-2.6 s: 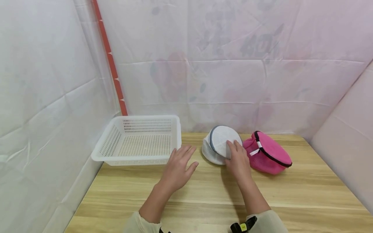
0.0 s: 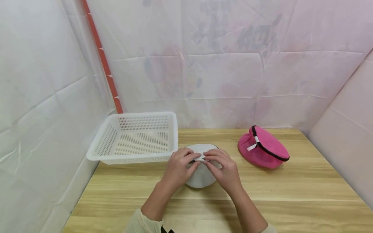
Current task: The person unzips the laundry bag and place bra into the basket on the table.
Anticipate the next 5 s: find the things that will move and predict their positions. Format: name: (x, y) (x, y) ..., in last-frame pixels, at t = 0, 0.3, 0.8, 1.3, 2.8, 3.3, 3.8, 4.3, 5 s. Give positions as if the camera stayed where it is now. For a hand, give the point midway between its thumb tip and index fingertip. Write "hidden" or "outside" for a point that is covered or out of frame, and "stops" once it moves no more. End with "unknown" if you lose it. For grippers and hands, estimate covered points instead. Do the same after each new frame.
right hand: (210, 163) (208, 163) (208, 160) (209, 159) (208, 161) (209, 160) (209, 161) (211, 160) (215, 157)

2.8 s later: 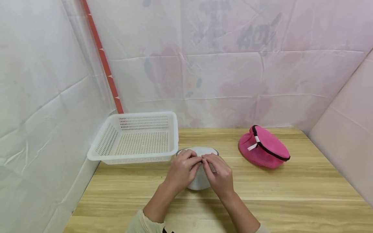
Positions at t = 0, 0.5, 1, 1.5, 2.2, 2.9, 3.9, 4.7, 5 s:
right hand: (208, 160) (209, 160) (209, 160) (211, 160) (215, 157) (210, 161) (211, 161) (217, 158) (215, 159)

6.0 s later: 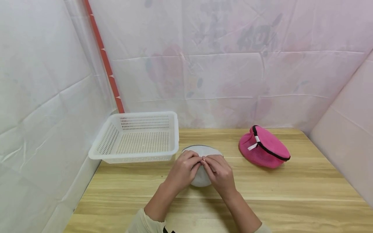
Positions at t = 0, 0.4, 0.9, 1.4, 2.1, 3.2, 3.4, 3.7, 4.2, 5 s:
right hand: (207, 162) (208, 162) (212, 161) (213, 159) (209, 162) (213, 160) (214, 159) (212, 161) (209, 162) (212, 160)

